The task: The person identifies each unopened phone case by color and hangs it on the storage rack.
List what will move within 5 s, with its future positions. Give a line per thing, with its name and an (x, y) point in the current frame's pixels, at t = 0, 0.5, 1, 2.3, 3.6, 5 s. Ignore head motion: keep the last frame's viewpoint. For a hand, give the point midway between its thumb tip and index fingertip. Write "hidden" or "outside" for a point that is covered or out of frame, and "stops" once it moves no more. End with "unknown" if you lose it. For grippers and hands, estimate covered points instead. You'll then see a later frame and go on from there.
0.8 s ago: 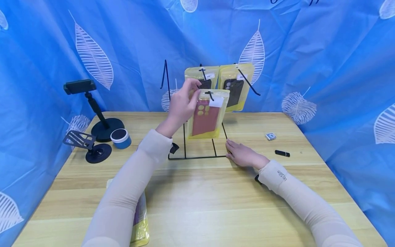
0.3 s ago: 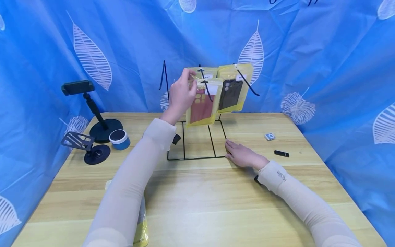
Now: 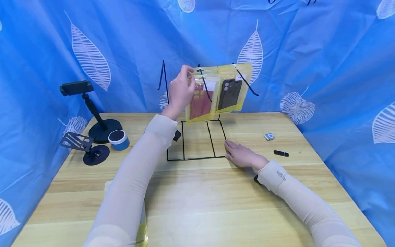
red phone case in yellow pouch: (133, 217) (133, 217) (133, 217) (133, 217) (132, 204) (210, 128)
left hand: (194, 71) (193, 68) (191, 68) (119, 177) (123, 177) (205, 106)

